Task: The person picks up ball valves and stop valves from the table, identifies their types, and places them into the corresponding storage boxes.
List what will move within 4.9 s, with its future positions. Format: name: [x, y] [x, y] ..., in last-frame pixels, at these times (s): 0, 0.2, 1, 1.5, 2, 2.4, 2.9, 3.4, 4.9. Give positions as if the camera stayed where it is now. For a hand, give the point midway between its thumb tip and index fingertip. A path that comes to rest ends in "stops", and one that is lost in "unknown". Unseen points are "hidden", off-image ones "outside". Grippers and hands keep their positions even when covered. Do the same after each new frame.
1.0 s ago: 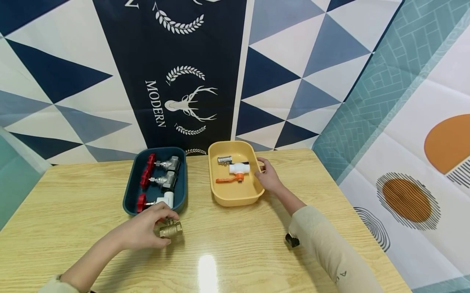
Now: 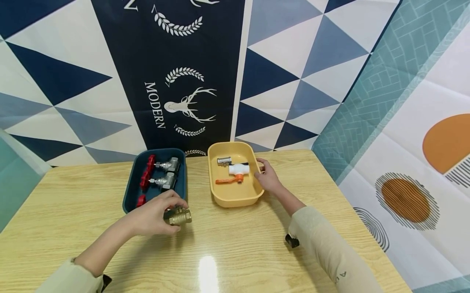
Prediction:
brass ball valve: [180, 216] [182, 214] [189, 205] [196, 199] [202, 193] [205, 190] [210, 187] [213, 185] [226, 183]
left hand: [192, 220] [195, 217] [200, 207] [208, 201] [214, 195] [216, 192] [221, 189] [223, 187] [236, 185]

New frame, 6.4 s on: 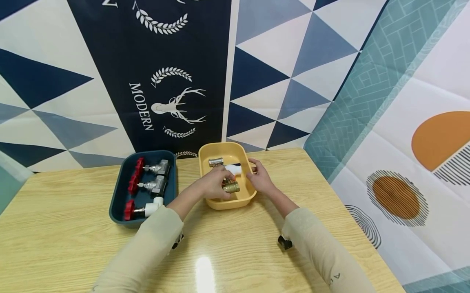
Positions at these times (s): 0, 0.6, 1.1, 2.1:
brass ball valve: [231, 187] [237, 187] [238, 190] [239, 194]
left hand: [240, 189] [246, 189] [246, 191] [247, 195]

